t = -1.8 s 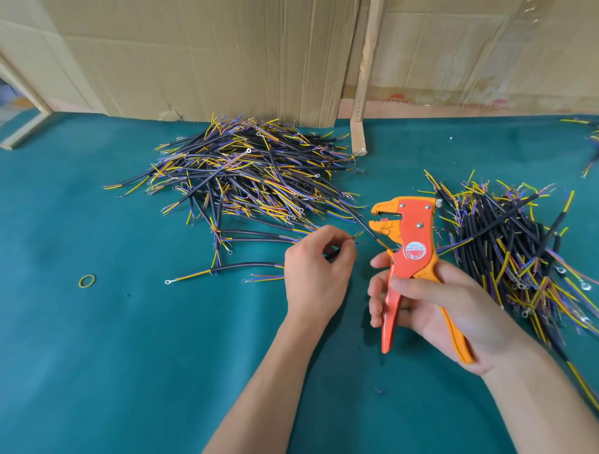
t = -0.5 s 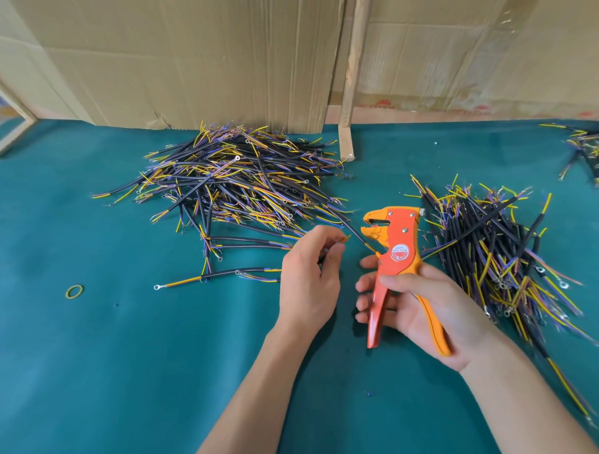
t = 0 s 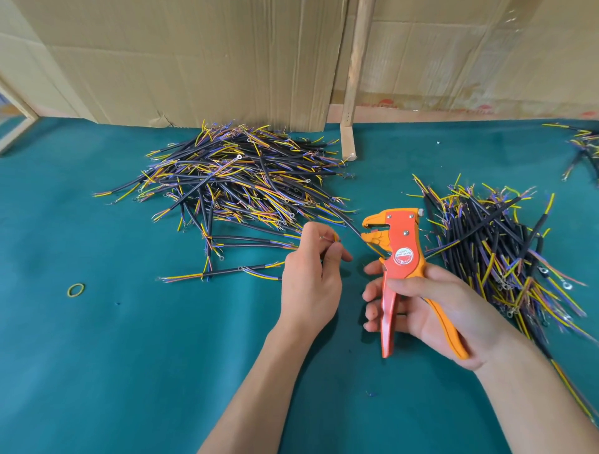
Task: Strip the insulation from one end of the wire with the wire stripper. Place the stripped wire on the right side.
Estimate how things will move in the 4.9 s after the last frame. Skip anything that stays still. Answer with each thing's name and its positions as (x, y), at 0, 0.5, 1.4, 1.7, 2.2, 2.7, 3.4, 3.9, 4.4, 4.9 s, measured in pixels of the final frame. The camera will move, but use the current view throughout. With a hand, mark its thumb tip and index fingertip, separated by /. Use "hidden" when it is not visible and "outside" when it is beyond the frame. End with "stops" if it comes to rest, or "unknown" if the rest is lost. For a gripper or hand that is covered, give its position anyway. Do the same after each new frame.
orange wire stripper: (403, 260) (398, 268) (398, 267) (396, 264) (432, 249) (437, 256) (429, 247) (425, 247) (399, 255) (419, 246)
black sheathed wire: hidden hidden hidden hidden hidden hidden hidden (325, 213) (334, 237) (325, 237)
right hand: (380, 286)/(362, 274) (381, 300)/(362, 288) (368, 298)/(375, 299) (362, 292)/(380, 299) (404, 262)/(389, 255) (406, 274)/(386, 252) (407, 267)/(383, 247) (403, 266)/(379, 248) (377, 286)/(355, 265) (392, 270)/(378, 249)

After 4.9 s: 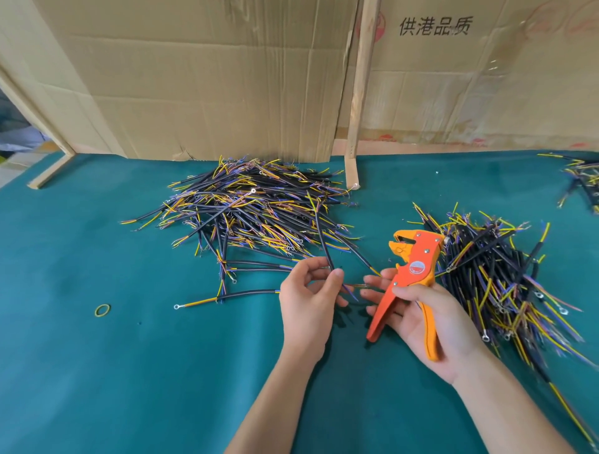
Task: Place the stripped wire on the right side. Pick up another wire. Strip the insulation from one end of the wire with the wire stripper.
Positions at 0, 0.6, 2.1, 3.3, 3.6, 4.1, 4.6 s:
orange wire stripper: (416, 271) (420, 269) (431, 264) (406, 272) (404, 275) (389, 290) (386, 294)
black sheathed wire: (330, 262) (338, 265) (328, 267) (349, 293) (335, 297) (327, 310) (323, 317)
left hand: (336, 272)/(330, 265) (343, 280)/(341, 266) (336, 275)/(336, 273) (352, 284)/(363, 275) (333, 282)/(343, 262) (330, 265)/(341, 262) (327, 269)/(329, 270)
right hand: (392, 293)/(379, 274) (397, 283)/(380, 267) (409, 276)/(392, 258) (386, 308)/(356, 269) (384, 298)/(359, 277) (374, 320)/(349, 299) (369, 320)/(347, 307)

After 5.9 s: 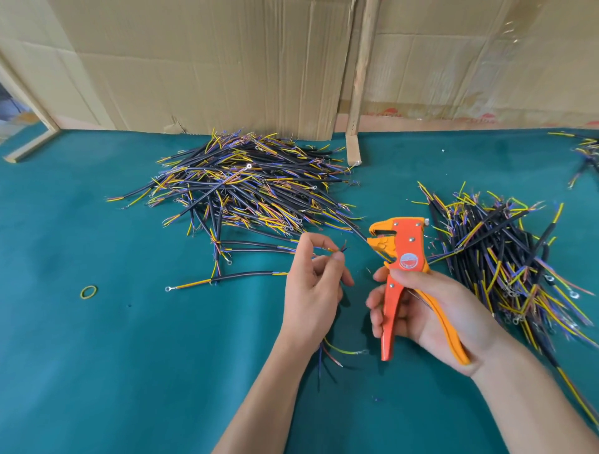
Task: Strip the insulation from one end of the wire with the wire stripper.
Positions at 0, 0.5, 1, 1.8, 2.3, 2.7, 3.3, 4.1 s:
orange wire stripper: (408, 266) (397, 270) (399, 276) (405, 276) (403, 275) (400, 278) (404, 277) (406, 268)
black sheathed wire: (328, 300) (329, 300) (325, 300) (325, 300) (325, 301) (324, 301) (325, 302) (332, 285)
left hand: (337, 253)/(335, 254) (333, 256)/(330, 263) (339, 256)/(336, 263) (340, 256)/(337, 263) (338, 256)/(337, 263) (339, 258)/(336, 265) (339, 260)/(339, 266) (337, 257)/(346, 246)
right hand: (385, 282)/(368, 280) (401, 318)/(365, 273) (386, 300)/(361, 283) (391, 300)/(363, 286) (390, 302)/(363, 285) (387, 306)/(361, 288) (389, 301)/(362, 289) (379, 299)/(370, 292)

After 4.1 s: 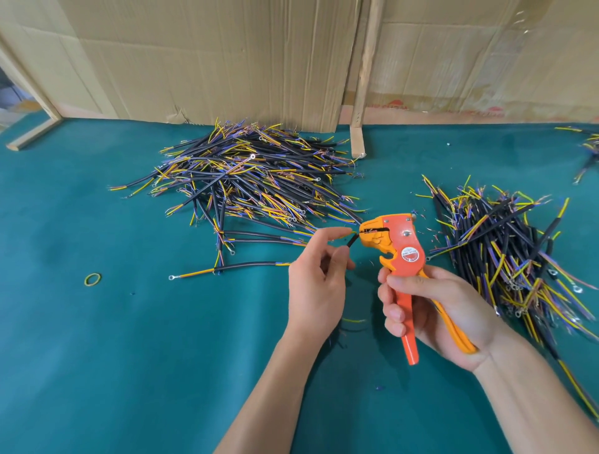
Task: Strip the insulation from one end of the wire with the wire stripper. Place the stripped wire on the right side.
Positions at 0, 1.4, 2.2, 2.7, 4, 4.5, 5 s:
orange wire stripper: (410, 258) (400, 262) (405, 262) (409, 263) (434, 254) (424, 244) (423, 244)
right hand: (383, 289)/(374, 283) (379, 304)/(364, 280) (380, 299)/(371, 284) (382, 293)/(380, 285) (403, 269)/(387, 249) (406, 260)/(384, 245) (404, 259)/(383, 244)

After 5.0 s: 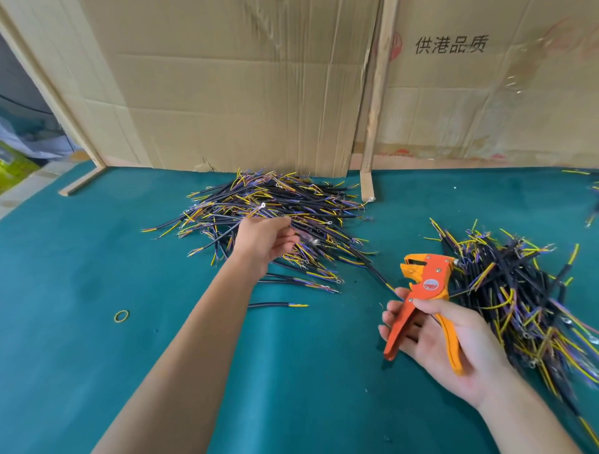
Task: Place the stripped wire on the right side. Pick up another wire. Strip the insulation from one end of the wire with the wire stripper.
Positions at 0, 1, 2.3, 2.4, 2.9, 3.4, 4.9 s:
orange wire stripper: (430, 289) (414, 295) (400, 310) (401, 310) (402, 310) (404, 305) (398, 309)
black sheathed wire: (298, 227) (338, 282) (325, 309) (325, 310) (324, 310) (324, 308) (317, 307)
left hand: (290, 221)/(291, 230) (335, 260)/(346, 257) (337, 292)/(356, 280) (337, 293)/(356, 280) (337, 293)/(357, 278) (339, 293)/(353, 280) (330, 289)/(345, 275)
right hand: (411, 305)/(391, 289) (394, 330)/(375, 309) (375, 335)/(367, 328) (375, 335)/(369, 329) (374, 329)/(377, 331) (378, 326)/(380, 330) (375, 351)/(361, 341)

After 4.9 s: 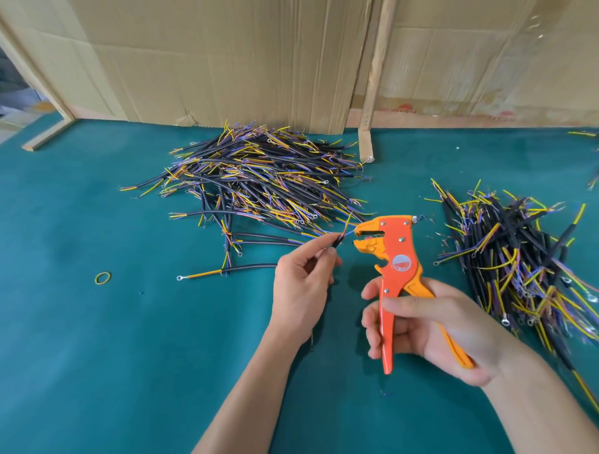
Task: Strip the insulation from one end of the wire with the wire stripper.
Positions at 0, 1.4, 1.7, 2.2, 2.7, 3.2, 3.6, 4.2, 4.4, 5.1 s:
right hand: (376, 309)/(360, 300) (364, 293)/(377, 298) (362, 298)/(368, 299) (366, 296)/(365, 294) (369, 313)/(350, 290) (374, 314)/(351, 287) (373, 300)/(356, 296) (373, 284)/(361, 299) stops

